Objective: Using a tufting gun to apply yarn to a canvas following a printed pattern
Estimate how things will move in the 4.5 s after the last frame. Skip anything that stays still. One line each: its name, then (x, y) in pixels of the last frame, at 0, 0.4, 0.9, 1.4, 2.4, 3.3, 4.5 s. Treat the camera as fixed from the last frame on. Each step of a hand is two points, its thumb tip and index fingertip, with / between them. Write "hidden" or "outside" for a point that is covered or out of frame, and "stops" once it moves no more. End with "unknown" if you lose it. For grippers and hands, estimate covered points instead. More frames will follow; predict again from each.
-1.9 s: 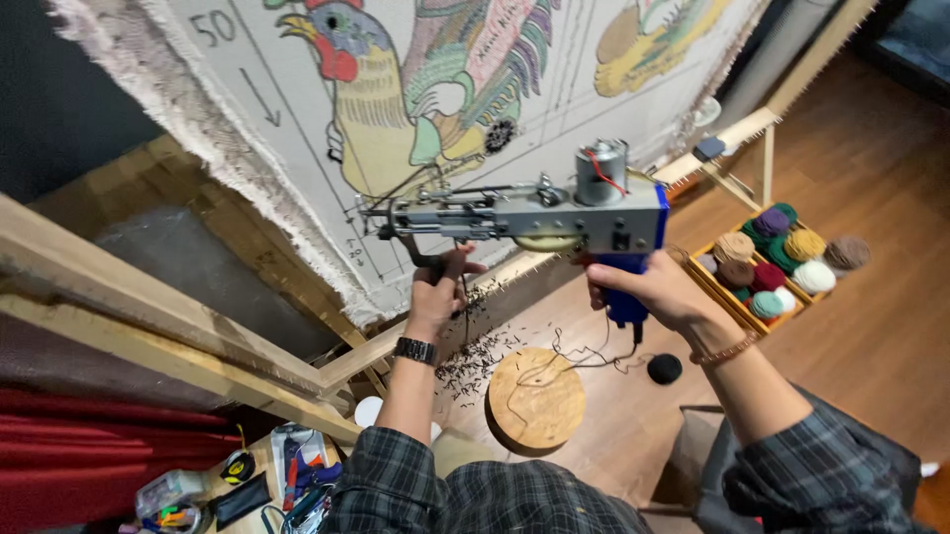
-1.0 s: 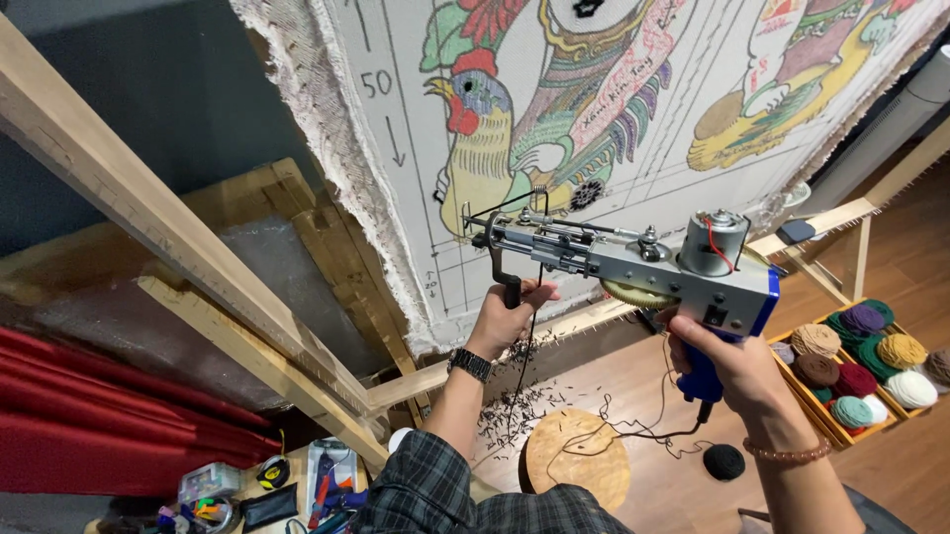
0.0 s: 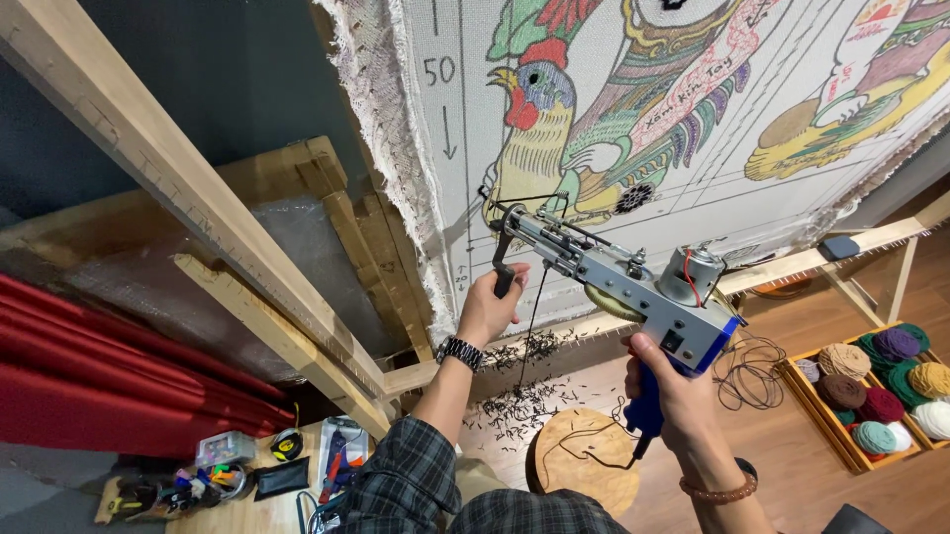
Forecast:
silver and blue tufting gun: (632, 297) (631, 292) (625, 290) (598, 288) (577, 287) (581, 271) (578, 254)
left hand: (521, 281)/(528, 271) (517, 279)/(523, 270) (516, 275)/(520, 265) (504, 261)/(503, 264) (482, 248)/(469, 266) (483, 241)/(474, 259) (483, 237)/(483, 260)
right hand: (636, 335)/(628, 345) (632, 331)/(619, 343) (626, 327)/(614, 339) (589, 335)/(592, 349) (557, 333)/(551, 333) (566, 320)/(560, 320) (593, 330)/(595, 301)

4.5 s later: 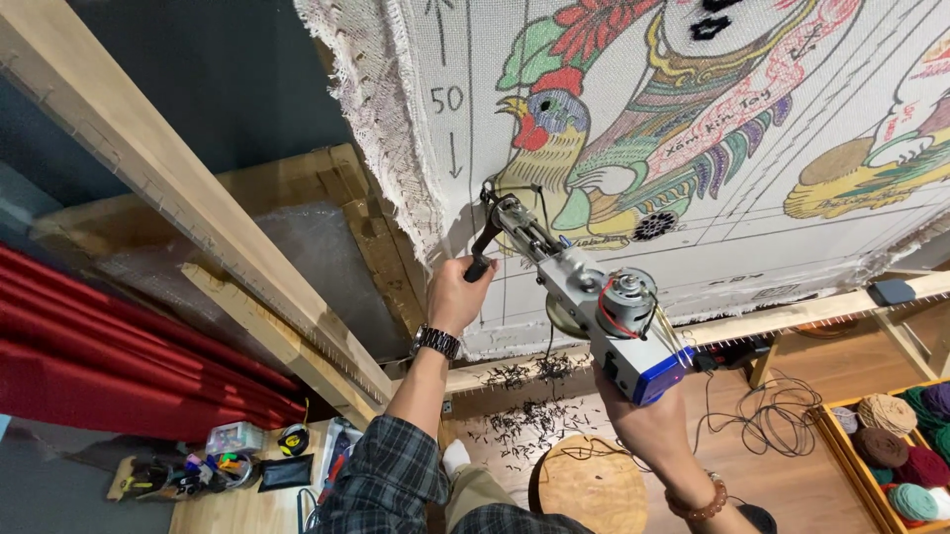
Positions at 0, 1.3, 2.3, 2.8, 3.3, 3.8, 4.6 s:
silver and blue tufting gun: (585, 294) (586, 294) (583, 307) (582, 305) (584, 306) (595, 305) (679, 337)
black yarn strand: (549, 356) (549, 356) (549, 356) (549, 356) hidden hidden (557, 382)
left hand: (487, 266)/(485, 291) (487, 251)/(495, 255) (494, 259)/(488, 273) (489, 254)/(483, 267) (483, 256)/(474, 260) (493, 251)/(482, 274) (590, 290)/(583, 301)
right hand: (594, 377)/(600, 345) (634, 375)/(640, 316) (588, 384)/(600, 348) (573, 377)/(573, 360) (565, 373)/(556, 357) (573, 374)/(573, 372) (675, 416)/(664, 391)

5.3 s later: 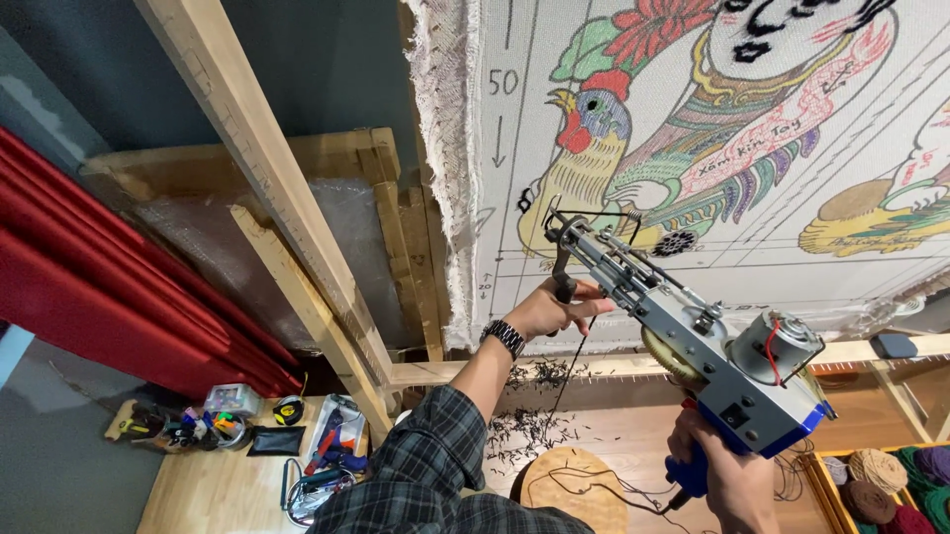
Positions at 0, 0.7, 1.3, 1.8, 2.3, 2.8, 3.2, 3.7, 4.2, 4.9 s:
silver and blue tufting gun: (692, 344) (708, 335) (694, 344) (675, 340) (667, 337) (655, 326) (647, 320) (629, 310) (591, 309) (592, 300)
black yarn strand: (573, 365) (587, 357) (587, 357) (559, 357) (546, 356) (546, 348) (541, 344) (536, 339) (573, 395) (573, 395)
left hand: (612, 307)/(608, 309) (524, 218)/(529, 172) (578, 295)/(563, 257) (599, 305)/(595, 311) (582, 311)/(568, 312) (584, 308)/(575, 301) (579, 304)/(570, 294) (567, 284)/(558, 275) (538, 257)/(528, 274) (526, 245)/(516, 265)
right hand: (685, 417)/(683, 411) (701, 409)/(711, 402) (686, 418)/(686, 419) (665, 414)/(662, 409) (655, 409)/(652, 396) (641, 394)/(639, 379) (635, 383)/(627, 360) (608, 370)/(605, 350) (568, 372)/(570, 352) (563, 358)/(558, 353)

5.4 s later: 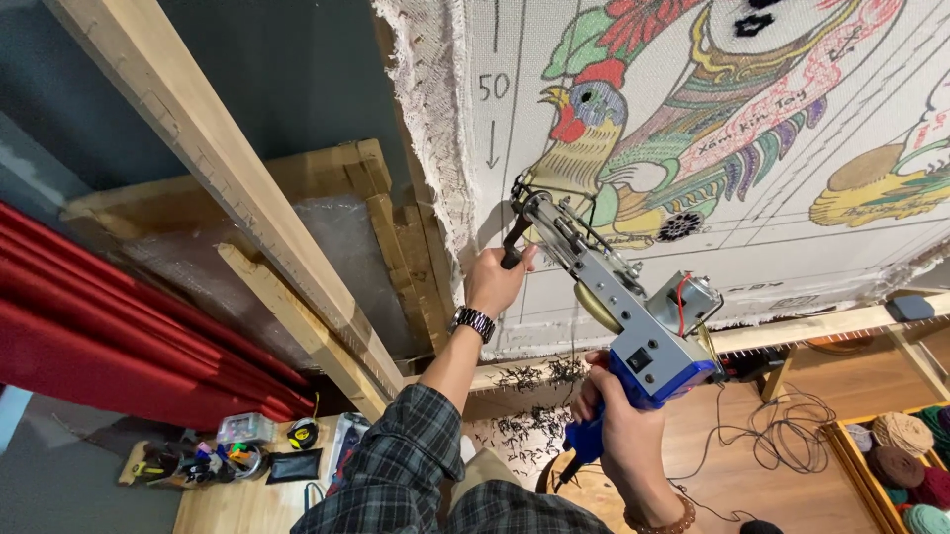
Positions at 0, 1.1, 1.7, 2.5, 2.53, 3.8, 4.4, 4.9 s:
silver and blue tufting gun: (615, 303) (610, 289) (614, 291) (613, 294) (613, 296) (615, 294) (617, 297) (630, 287)
left hand: (534, 248)/(527, 270) (545, 244)/(541, 268) (548, 239)/(550, 260) (553, 238)/(553, 257) (554, 238)/(554, 257) (553, 234)/(556, 249) (541, 236)/(540, 255) (530, 230)/(523, 252)
right hand: (592, 364)/(585, 362) (621, 386)/(627, 361) (642, 374)/(656, 388) (656, 383)/(666, 323) (658, 383)/(666, 324) (638, 372)/(638, 374) (595, 368)/(588, 358) (592, 353)/(586, 346)

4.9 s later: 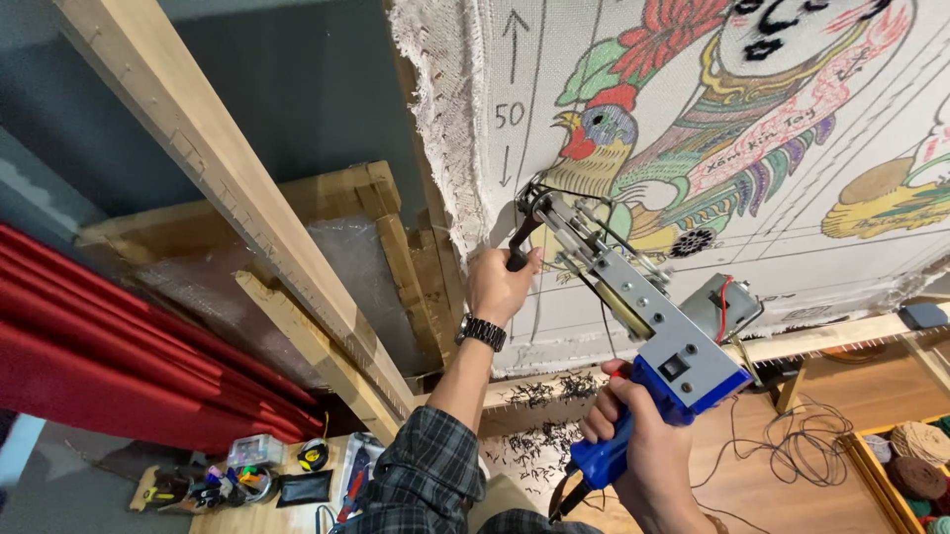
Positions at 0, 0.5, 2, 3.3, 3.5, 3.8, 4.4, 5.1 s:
silver and blue tufting gun: (644, 309) (655, 302) (667, 294) (756, 341) (761, 337) (768, 351) (766, 383) (608, 421)
black yarn strand: (609, 335) (609, 335) (609, 335) (609, 335) (609, 335) (609, 335) (609, 335) (701, 475)
left hand: (540, 252)/(534, 274) (536, 248)/(522, 271) (537, 242)/(520, 261) (666, 307)/(673, 305) (663, 304)/(671, 305) (665, 321)/(636, 327) (656, 354)/(655, 366) (568, 386)/(557, 354)
right hand: (609, 378)/(603, 370) (614, 372)/(603, 354) (625, 365)/(621, 355) (754, 435)/(776, 451) (765, 436)/(784, 464) (787, 444)/(772, 434) (818, 475)/(836, 493) (671, 460)/(685, 480)

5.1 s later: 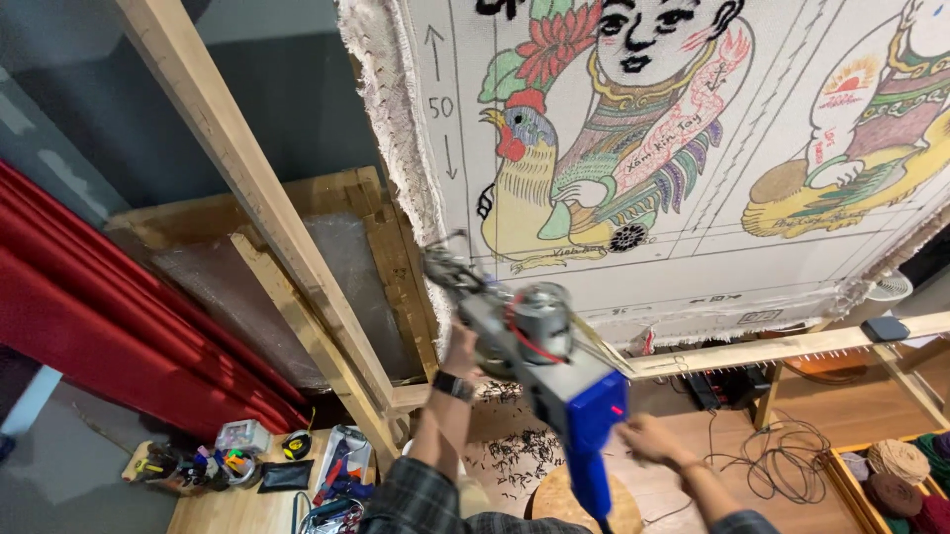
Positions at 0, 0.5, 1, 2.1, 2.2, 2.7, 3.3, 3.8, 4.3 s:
silver and blue tufting gun: (531, 356) (421, 335) (496, 347) (489, 364) (490, 366) (505, 367) (546, 358) (621, 325) (640, 323)
black yarn strand: (626, 424) (634, 334) (690, 168) (487, 280) stops
left hand: (498, 325)/(493, 301) (424, 323)/(422, 307) (442, 336)/(438, 329) (429, 336)/(427, 327) (431, 343)/(429, 338) (404, 315)/(425, 320) (452, 339)/(454, 334) (520, 297)/(517, 293) (543, 293)/(530, 293)
right hand: (613, 426)/(625, 442) (776, 291)/(761, 311) (741, 40)/(727, 36) (504, 217)/(492, 186) (508, 218)/(495, 187) (505, 213)/(496, 175) (544, 360)/(531, 332) (618, 380)/(622, 382) (635, 375)/(628, 364)

